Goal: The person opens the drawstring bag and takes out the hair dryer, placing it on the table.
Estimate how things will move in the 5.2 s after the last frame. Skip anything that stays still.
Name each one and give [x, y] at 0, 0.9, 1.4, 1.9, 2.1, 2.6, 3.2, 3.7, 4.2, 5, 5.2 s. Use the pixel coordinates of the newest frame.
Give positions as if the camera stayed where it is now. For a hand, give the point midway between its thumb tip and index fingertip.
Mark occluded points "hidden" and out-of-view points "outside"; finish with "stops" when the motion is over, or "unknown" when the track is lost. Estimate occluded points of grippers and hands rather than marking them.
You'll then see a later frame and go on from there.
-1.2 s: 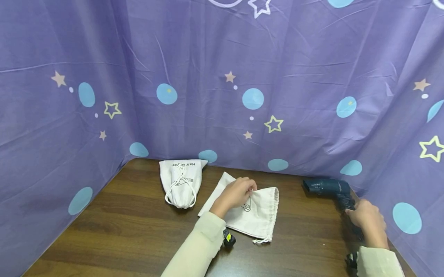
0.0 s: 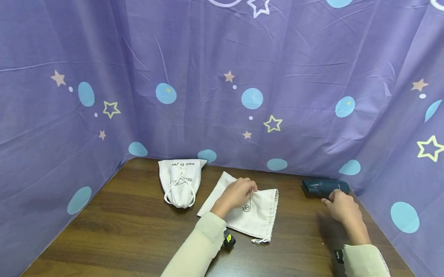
white drawstring bag: [243, 209] [243, 209] [243, 210] [243, 209] [244, 209] [243, 209] [248, 208] [256, 208] [265, 208] [280, 208] [284, 207]
left hand: [249, 192] [251, 196] [245, 203] [227, 210] [220, 214] [218, 217] [223, 214] [230, 213] [236, 211] [251, 207] [254, 207]
right hand: [323, 201] [274, 191] [264, 198] [262, 199] [262, 200] [261, 200] [265, 201] [274, 203] [282, 204] [299, 206] [303, 206]

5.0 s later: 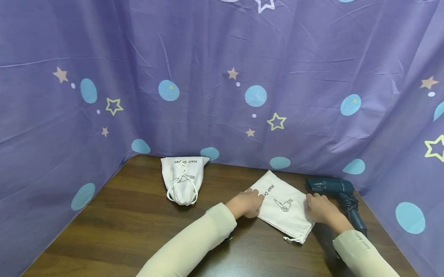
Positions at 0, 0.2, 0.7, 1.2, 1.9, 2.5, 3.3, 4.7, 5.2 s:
white drawstring bag: [282, 206] [286, 206] [293, 205] stops
white drawstring bag: [184, 178] [184, 178] [184, 178] [184, 178] [184, 178] [184, 178] [185, 178] [191, 180] [199, 181]
left hand: [253, 206] [257, 205] [264, 202] [267, 200] [256, 196] [208, 171] [185, 169] [193, 177] [201, 178]
right hand: [302, 205] [305, 205] [313, 202] stops

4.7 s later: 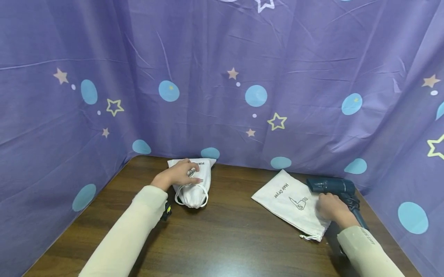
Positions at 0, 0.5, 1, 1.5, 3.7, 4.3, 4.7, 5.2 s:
white drawstring bag: [192, 181] [200, 182] [202, 183] [204, 184] [231, 194] stops
left hand: [194, 177] [201, 178] [203, 179] [206, 180] [236, 187] [235, 190] [226, 202] [225, 213]
right hand: [316, 204] [316, 204] [316, 201] [315, 203] [310, 201] [282, 198] [266, 201] [250, 205]

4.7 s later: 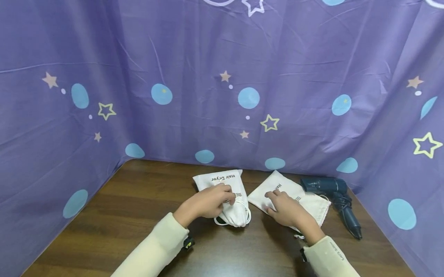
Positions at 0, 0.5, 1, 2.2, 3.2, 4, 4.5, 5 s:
left hand: [221, 204] [220, 215] [217, 212] [225, 194] [231, 195] [230, 192] [231, 192] [234, 193]
right hand: [261, 201] [244, 206] [242, 205] [241, 193] stops

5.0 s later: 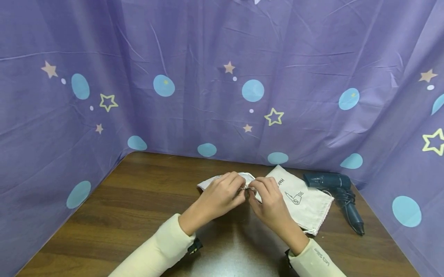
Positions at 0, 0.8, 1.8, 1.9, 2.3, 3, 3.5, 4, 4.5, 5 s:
white drawstring bag: [232, 185] [232, 185] [236, 183] [235, 182] [236, 183] [240, 182] [239, 182] [237, 182] stops
left hand: [236, 188] [235, 188] [230, 184] [232, 184] [231, 187] [225, 182] [219, 180] [214, 177] [213, 181] [211, 180]
right hand: [246, 188] [245, 187] [250, 183] [250, 183] [250, 183] [254, 183] stops

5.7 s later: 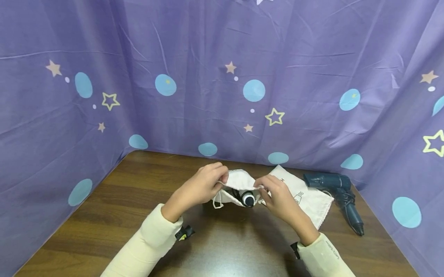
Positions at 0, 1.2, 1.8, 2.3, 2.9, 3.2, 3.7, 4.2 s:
black and white hair dryer: [247, 199] [244, 191] [245, 195] [248, 203] [250, 212] [250, 212] [250, 212] [249, 208]
left hand: [215, 182] [207, 184] [211, 187] [217, 196] [221, 205] stops
right hand: [254, 187] [262, 187] [262, 188] [262, 194] [264, 199] [263, 206] [248, 217] [243, 209]

